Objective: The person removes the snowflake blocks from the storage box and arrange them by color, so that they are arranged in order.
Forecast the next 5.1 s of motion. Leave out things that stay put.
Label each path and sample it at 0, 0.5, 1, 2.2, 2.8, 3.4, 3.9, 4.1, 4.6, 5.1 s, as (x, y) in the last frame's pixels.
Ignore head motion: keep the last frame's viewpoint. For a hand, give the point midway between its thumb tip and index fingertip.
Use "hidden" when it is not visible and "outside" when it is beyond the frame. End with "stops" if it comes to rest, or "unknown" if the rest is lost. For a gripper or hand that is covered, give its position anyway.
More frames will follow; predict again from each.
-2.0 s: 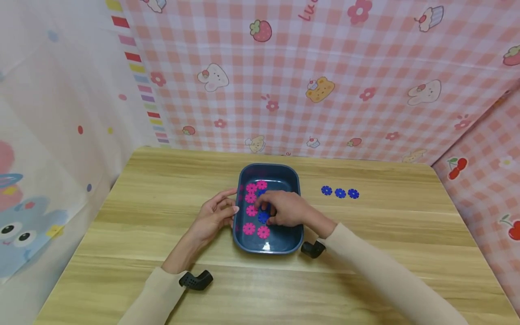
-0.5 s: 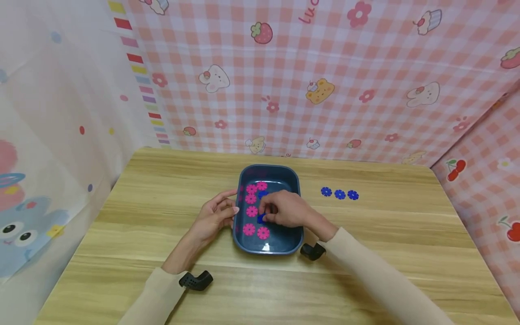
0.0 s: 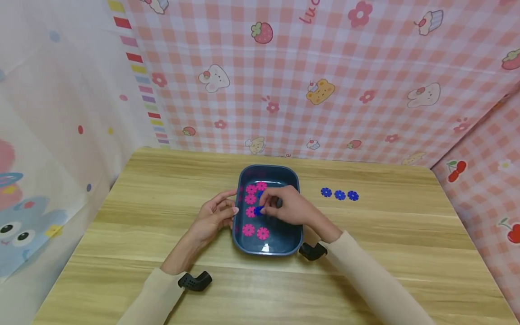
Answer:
blue snowflake block: (258, 211) (266, 202) (281, 198) (331, 188) (354, 188) (366, 193) stops
right hand: (260, 207) (269, 201) (284, 195) (331, 186) (353, 187) (364, 191) (364, 195) (365, 194) (361, 187) (347, 184)

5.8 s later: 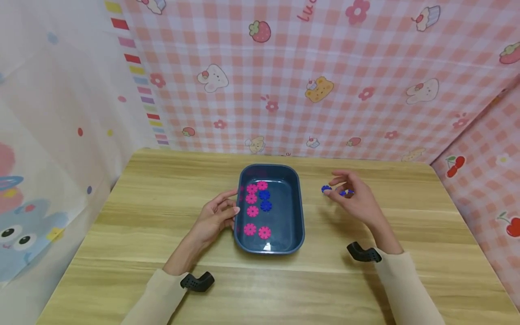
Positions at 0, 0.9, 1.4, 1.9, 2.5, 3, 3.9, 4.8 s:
right hand: (324, 181) (289, 182) (272, 187) (264, 195) (260, 199) (262, 203) (265, 207) (264, 200)

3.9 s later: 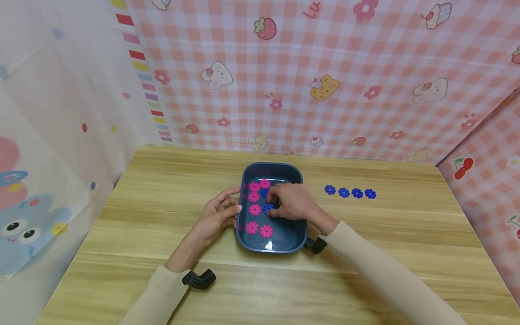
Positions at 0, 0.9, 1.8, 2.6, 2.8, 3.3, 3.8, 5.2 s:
blue snowflake block: (267, 209) (265, 203) (287, 184) (322, 181) (333, 181) (357, 178) (372, 180) (382, 194)
right hand: (267, 206) (266, 199) (287, 182) (321, 180) (331, 178) (353, 176) (368, 178) (380, 191)

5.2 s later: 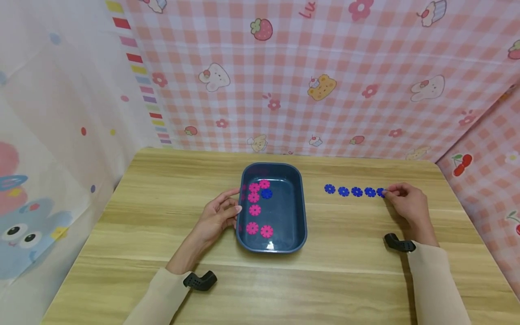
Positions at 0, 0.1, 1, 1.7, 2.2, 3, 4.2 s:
right hand: (380, 189) (380, 189) (373, 184) (350, 178) (332, 179) (302, 176) (263, 182)

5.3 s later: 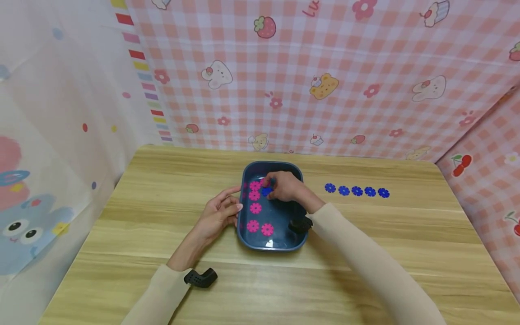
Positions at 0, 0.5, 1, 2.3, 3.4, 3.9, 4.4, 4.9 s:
blue snowflake block: (266, 191) (267, 193) (265, 196) (280, 194) (318, 181) (343, 175) (367, 174) (386, 181)
right hand: (264, 191) (264, 192) (263, 194) (280, 192) (316, 179) (341, 173) (364, 173) (382, 179)

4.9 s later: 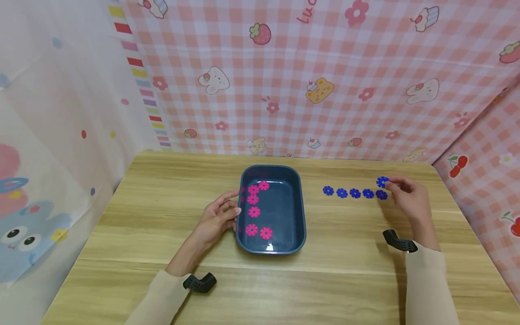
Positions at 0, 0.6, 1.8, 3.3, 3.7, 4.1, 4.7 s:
blue snowflake block: (383, 182) (395, 192) (394, 196) stops
right hand: (379, 181) (391, 189) (393, 189) (344, 177) (325, 180) (306, 185) (279, 199)

